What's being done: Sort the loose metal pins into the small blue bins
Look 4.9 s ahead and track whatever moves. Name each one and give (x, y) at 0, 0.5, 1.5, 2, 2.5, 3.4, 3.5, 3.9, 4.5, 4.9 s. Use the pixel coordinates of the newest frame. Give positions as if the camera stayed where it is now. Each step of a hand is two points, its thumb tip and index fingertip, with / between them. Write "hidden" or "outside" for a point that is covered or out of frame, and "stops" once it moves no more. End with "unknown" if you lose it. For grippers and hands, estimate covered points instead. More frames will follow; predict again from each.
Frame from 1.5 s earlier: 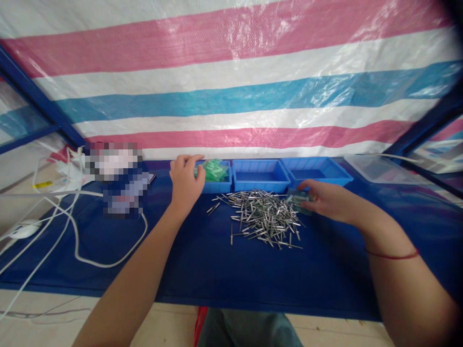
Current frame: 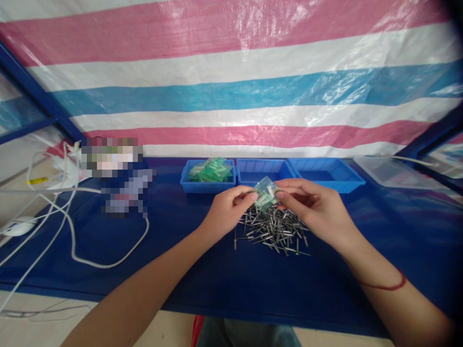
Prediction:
small clear green bag of white parts: (265, 195) (252, 179) hidden hidden hidden hidden hidden hidden hidden hidden
pile of loose metal pins: (273, 227) (273, 227) (272, 223) (269, 221) (270, 221) (278, 216) (278, 216) (278, 219) stops
left hand: (256, 197)/(258, 195) (241, 178)/(242, 173) (263, 220)/(258, 210) (268, 249)/(256, 229) (264, 233)/(261, 230) (260, 216)/(260, 217) (260, 216)/(259, 217) (264, 217)/(265, 211) (257, 214)/(261, 213) (260, 215)/(261, 217)
right hand: (278, 197)/(274, 187) (281, 199)/(275, 190) (265, 224)/(259, 217) (267, 222)/(261, 212) (270, 220)/(265, 211) (297, 204)/(289, 206) (299, 204)/(291, 206) (276, 213)/(271, 210) (276, 209)/(277, 205) (272, 208)/(274, 204)

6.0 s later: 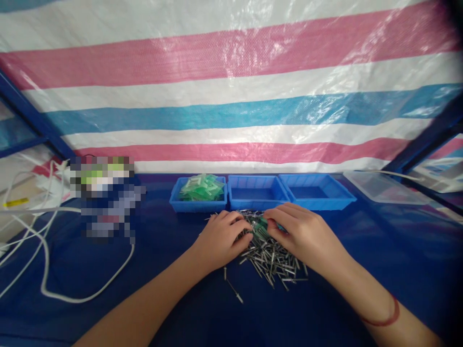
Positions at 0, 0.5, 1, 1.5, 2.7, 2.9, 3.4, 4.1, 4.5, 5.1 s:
small clear green bag of white parts: (261, 228) (261, 224) (259, 220) (253, 212) (237, 194) (193, 185) hidden hidden hidden hidden
left hand: (252, 236)/(252, 232) (255, 232)/(253, 232) (254, 228)/(248, 216) (240, 212)/(239, 212) (221, 194)/(222, 190) (182, 179)/(186, 175) (209, 206)/(216, 206) (283, 280)/(275, 246) (284, 278)/(274, 246) (281, 272)/(272, 245)
right hand: (273, 222)/(266, 224) (273, 218)/(268, 217) (272, 215)/(272, 213) (270, 211)/(270, 211) (265, 222)/(261, 202) (266, 221)/(262, 205) (260, 229)/(253, 231) (267, 231)/(267, 232) (265, 228)/(262, 230) (263, 224)/(264, 232)

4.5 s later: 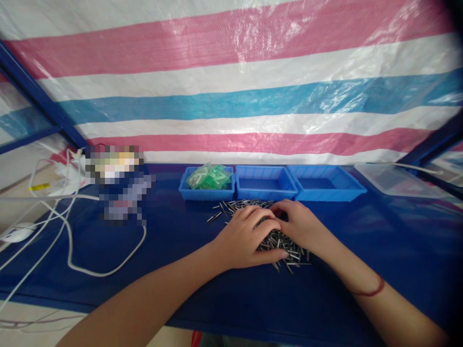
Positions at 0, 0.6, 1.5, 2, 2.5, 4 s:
small clear green bag of white parts: hidden hidden (264, 205) (261, 197) (256, 190) (210, 172)
pile of loose metal pins: (275, 240) (276, 240) (264, 236) stops
left hand: (290, 259)/(281, 231) (287, 254)/(278, 230) (252, 202)/(251, 211) (248, 191)/(251, 204) (242, 192)/(242, 185) (207, 180)/(212, 172)
right hand: (271, 216)/(268, 218) (269, 212)/(270, 219) (279, 202)/(276, 201) (279, 200)/(275, 201) (281, 199)/(276, 191) (267, 212)/(263, 210)

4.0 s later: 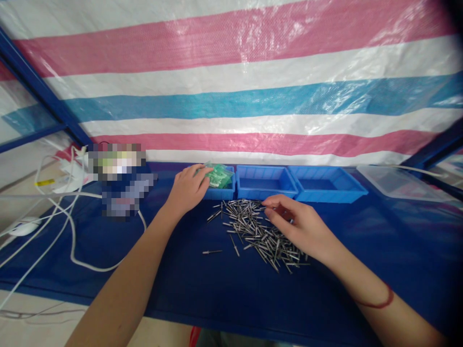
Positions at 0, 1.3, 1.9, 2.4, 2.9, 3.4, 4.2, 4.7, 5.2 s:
pile of loose metal pins: (265, 235) (265, 235) (265, 235) (265, 235) (265, 235) (265, 235) (268, 232) (262, 226) (269, 231)
left hand: (208, 179)/(213, 170) (208, 179)/(212, 171) (208, 179)/(213, 171) (209, 179)/(213, 171) (207, 180)/(218, 171) (225, 186)/(228, 171) (244, 267)/(242, 216) (269, 260)/(258, 212) (272, 270)/(265, 220)
right hand: (267, 211)/(263, 209) (265, 217)/(260, 220) (266, 218)/(259, 221) (266, 219)/(259, 223) (272, 215)/(264, 216) (278, 252)/(269, 207) (285, 267)/(284, 215) (267, 232)/(263, 206) (312, 245)/(309, 240)

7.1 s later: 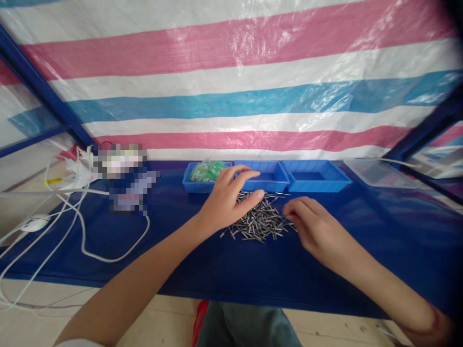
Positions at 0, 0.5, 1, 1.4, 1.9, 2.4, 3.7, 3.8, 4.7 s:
pile of loose metal pins: (259, 219) (259, 219) (259, 219) (259, 219) (259, 219) (259, 219) (257, 209) (256, 209) (265, 210)
thin metal pin: hidden (251, 187) (255, 193) (252, 193) (265, 175) hidden hidden hidden hidden
left hand: (261, 196)/(262, 178) (247, 189)/(250, 181) (259, 199)/(261, 199) (260, 199)/(261, 199) (249, 188)/(250, 184) (245, 200)/(249, 197) (270, 234)/(265, 233) (272, 234)/(266, 233) (259, 196)/(259, 194)
right hand: (291, 217)/(282, 219) (257, 192)/(252, 193) (258, 189)/(254, 191) (258, 194)/(254, 193) (271, 179)/(267, 180) (273, 182)/(272, 186) (263, 203)/(255, 201) (263, 203)/(255, 202) (261, 192)/(259, 191)

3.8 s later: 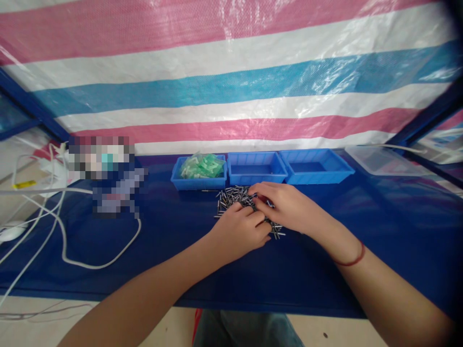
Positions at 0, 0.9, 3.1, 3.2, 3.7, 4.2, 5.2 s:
left hand: (268, 235)/(261, 233) (253, 195)/(252, 192) (242, 252)/(245, 247) (241, 242)/(242, 241) (244, 227)/(239, 230) (245, 188)/(244, 195) (237, 194)/(236, 194)
right hand: (258, 200)/(249, 200) (254, 191)/(252, 189) (273, 199)/(276, 207) (272, 199)/(275, 207) (267, 201)/(268, 208) (251, 194)/(247, 196) (250, 193)/(246, 196)

